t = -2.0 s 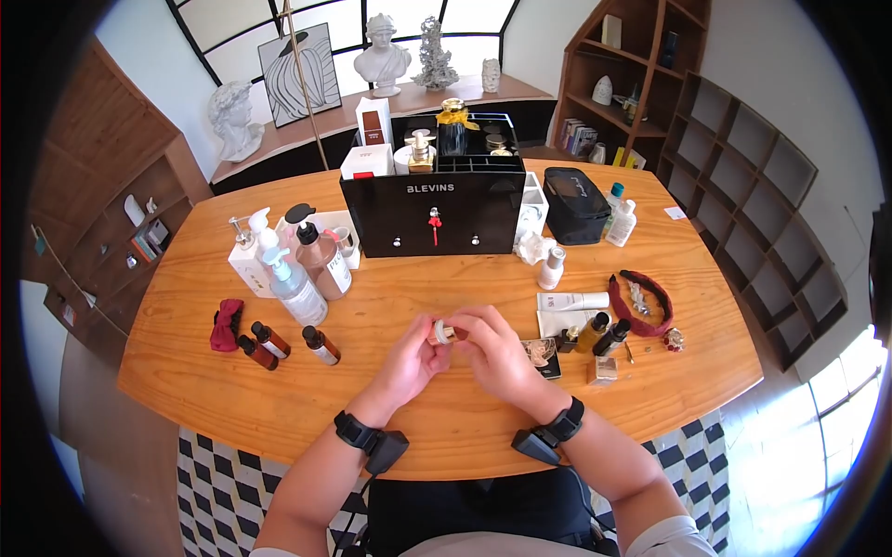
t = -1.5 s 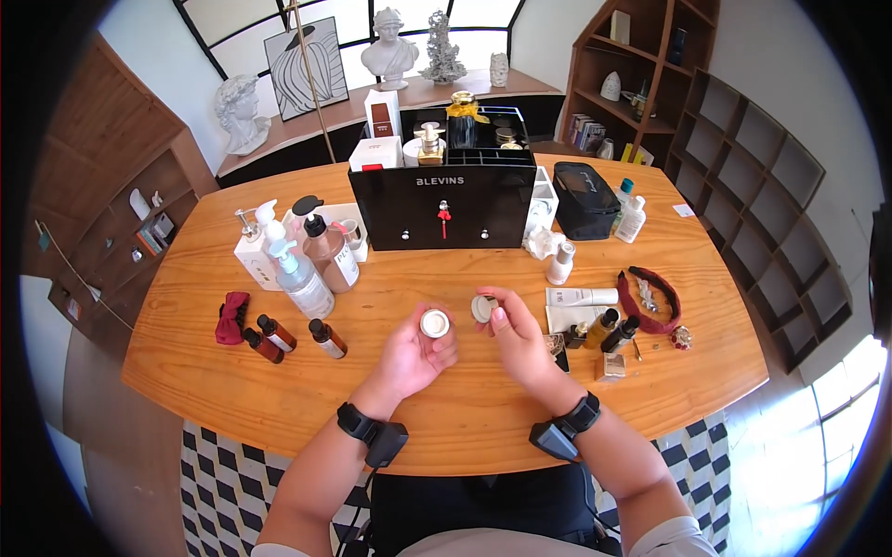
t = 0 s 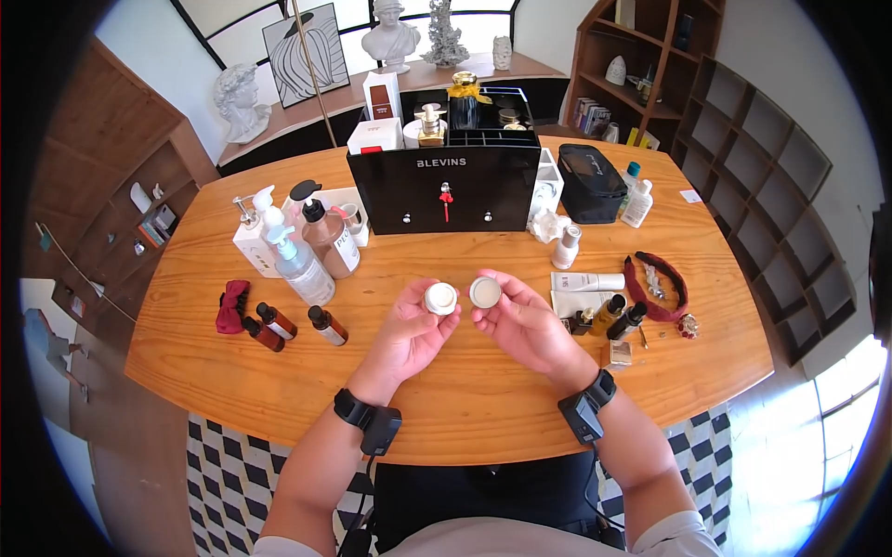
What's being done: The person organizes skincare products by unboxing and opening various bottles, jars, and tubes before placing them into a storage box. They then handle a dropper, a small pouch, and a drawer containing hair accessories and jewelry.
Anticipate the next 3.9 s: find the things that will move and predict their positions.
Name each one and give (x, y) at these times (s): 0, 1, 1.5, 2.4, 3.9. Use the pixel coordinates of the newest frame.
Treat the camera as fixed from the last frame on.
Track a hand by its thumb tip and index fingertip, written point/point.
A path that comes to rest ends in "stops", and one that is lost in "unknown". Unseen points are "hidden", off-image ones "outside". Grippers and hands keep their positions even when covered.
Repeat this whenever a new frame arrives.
small gold cream jar: (440, 298) (434, 284) (448, 284) (443, 285) (451, 313)
round gold jar lid: (485, 292) (468, 317) (484, 308) (476, 311) (465, 312)
left hand: (435, 320)/(431, 280) (432, 296)/(431, 282) (427, 294)/(435, 281) (432, 294)/(449, 278) (434, 296)/(449, 301)
right hand: (503, 296)/(481, 272) (483, 320)/(460, 298) (505, 308)/(476, 290) (496, 313)/(472, 294) (478, 328)/(473, 300)

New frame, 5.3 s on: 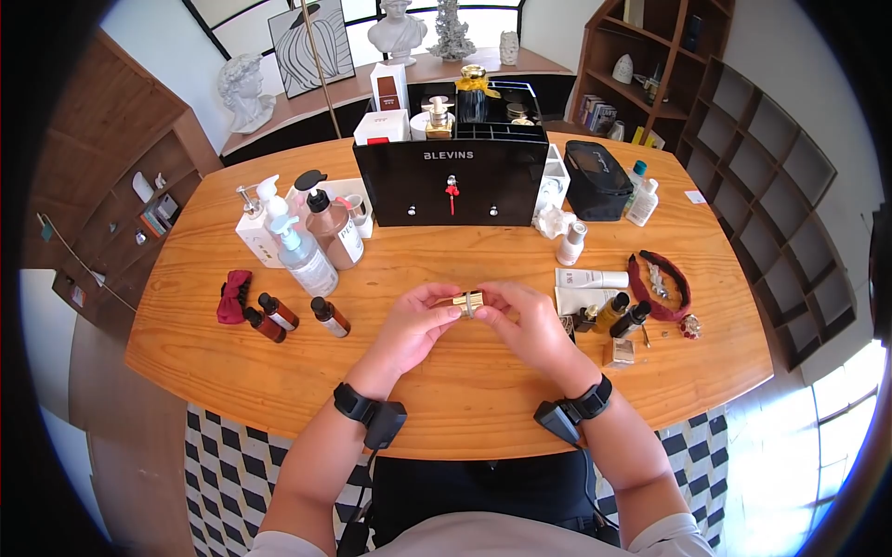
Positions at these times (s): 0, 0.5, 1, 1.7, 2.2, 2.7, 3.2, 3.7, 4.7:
small gold cream jar: (461, 302) (459, 300) (464, 304) (466, 303) (495, 94) hidden hidden hidden (518, 97)
round gold jar lid: (475, 299) (469, 297) (475, 302) (476, 300) (501, 88) hidden hidden hidden (519, 91)
left hand: (452, 309)/(456, 289) (449, 299)/(455, 285) (454, 306)/(459, 292) (465, 318)/(467, 295) (441, 288)/(442, 278) (434, 283)/(439, 284) stops
right hand: (479, 313)/(484, 290) (477, 300)/(482, 281) (476, 316)/(481, 288) (480, 305)/(484, 291) (507, 101)/(509, 82) (494, 117)/(495, 119) (490, 122)/(501, 121) (493, 123)/(504, 117) (535, 92)/(532, 74)

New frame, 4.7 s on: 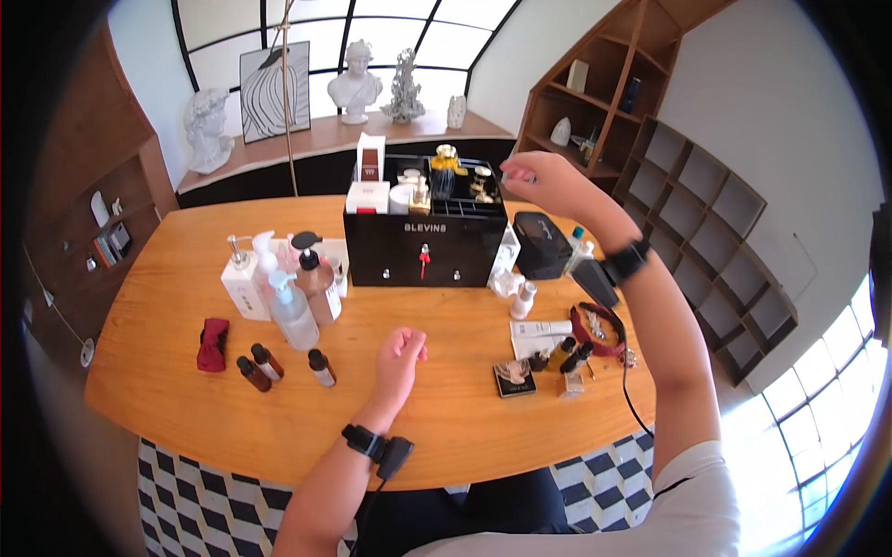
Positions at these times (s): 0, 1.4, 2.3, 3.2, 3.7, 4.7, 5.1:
small metallic cosmetic carton: (571, 384) (445, 359) (453, 349) (449, 360) (458, 355) stops
left hand: (421, 333)/(424, 341) (457, 374)/(451, 348) (454, 369)/(449, 346) (428, 340)/(450, 351) (453, 353)/(463, 349) (457, 364)/(461, 345) (467, 371)/(466, 343)
right hand: (510, 186)/(507, 169) (460, 373)/(463, 343) (466, 373)/(466, 348) (465, 372)/(463, 345) (462, 372)/(467, 344) (468, 365)/(464, 353) (468, 366)/(462, 358)

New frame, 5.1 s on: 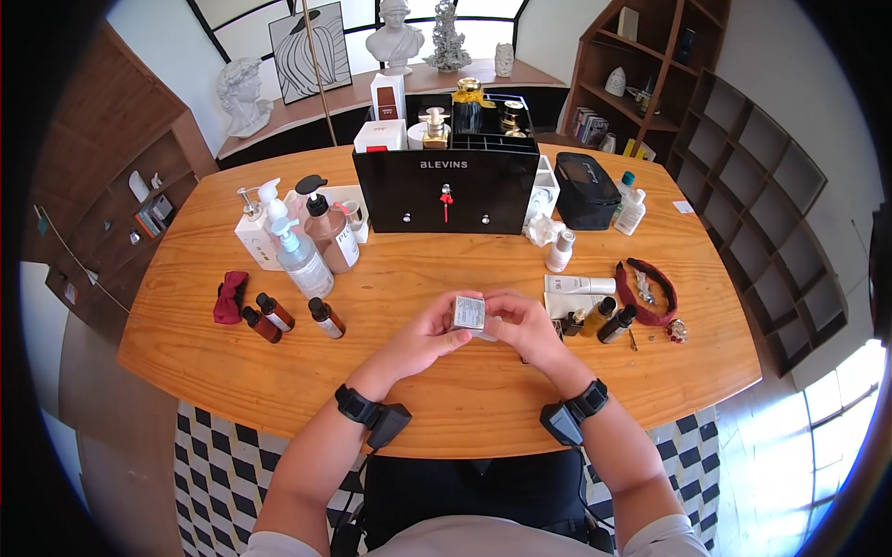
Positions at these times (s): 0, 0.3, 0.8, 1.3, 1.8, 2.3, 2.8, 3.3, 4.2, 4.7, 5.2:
small metallic cosmetic carton: (468, 313) (461, 302) (459, 304) (457, 297) (449, 308) stops
small gold cream jar: hidden (479, 303) (478, 300) (502, 280) (494, 290) (472, 308) (466, 314) (461, 307) (462, 308) (462, 307) (427, 304)
round gold jar lid: hidden (490, 303) (490, 301) (515, 284) (507, 291) (486, 307) (477, 310) stops
left hand: (473, 329)/(480, 296) (465, 319)/(468, 289) (465, 320)/(463, 296) (459, 311)/(448, 290) (443, 328)/(431, 300) (467, 328)/(462, 289) (472, 328)/(461, 304) (466, 319)/(455, 298) (470, 321)/(458, 299) (465, 316)/(460, 301) (414, 280)/(441, 300)
right hand: (482, 324)/(478, 314) (494, 313)/(494, 300) (490, 318)/(490, 293) (520, 290)/(512, 272) (511, 297)/(503, 280) (490, 315)/(488, 295) (478, 315)/(479, 303) (480, 324)/(477, 301) (478, 322)/(472, 293) (482, 322)/(480, 300) (485, 309)/(479, 290)

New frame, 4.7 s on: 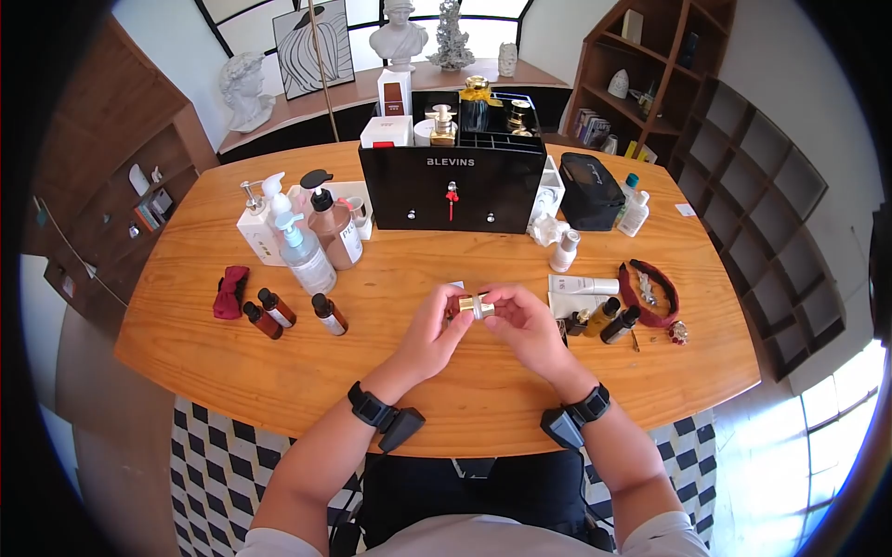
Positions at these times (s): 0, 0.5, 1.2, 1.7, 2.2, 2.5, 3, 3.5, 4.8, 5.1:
small gold cream jar: (468, 305) (434, 301) stops
left hand: (471, 314)/(467, 299) (421, 277)/(448, 297) stops
right hand: (489, 321)/(487, 298) (492, 307)/(485, 289) (507, 294)/(481, 295) (503, 296)/(480, 299) (503, 299)/(480, 299) (502, 299)/(480, 298) (502, 299)/(480, 299) (504, 303)/(481, 297) (520, 316)/(499, 295) (522, 315)/(503, 292)

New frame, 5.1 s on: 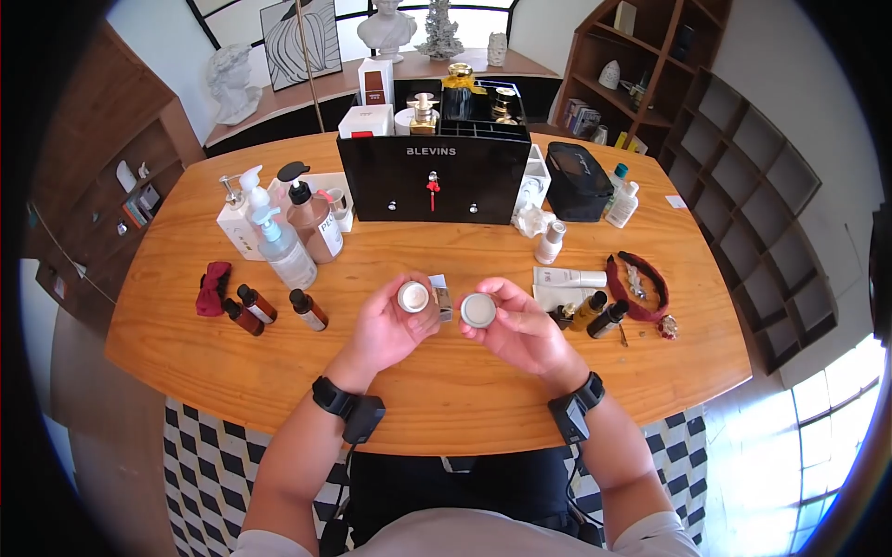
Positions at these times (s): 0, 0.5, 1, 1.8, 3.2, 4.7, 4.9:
small gold cream jar: (413, 297) (414, 298) (418, 301) (436, 316) (475, 283) (453, 302) hidden
round gold jar lid: (478, 309) (471, 314) (466, 307) (453, 319) (489, 283) (461, 300) hidden
left hand: (400, 272)/(424, 294) (402, 271)/(426, 292) (403, 277)/(428, 292) (429, 292)/(439, 306) (414, 285)/(409, 280) (451, 322)/(443, 274) (454, 320)/(442, 276)
right hand: (502, 311)/(482, 287) (493, 315)/(473, 293) (484, 310)/(471, 286) (461, 331)/(462, 303) (481, 302)/(487, 272) (467, 313)/(472, 288) (460, 322)/(465, 296)

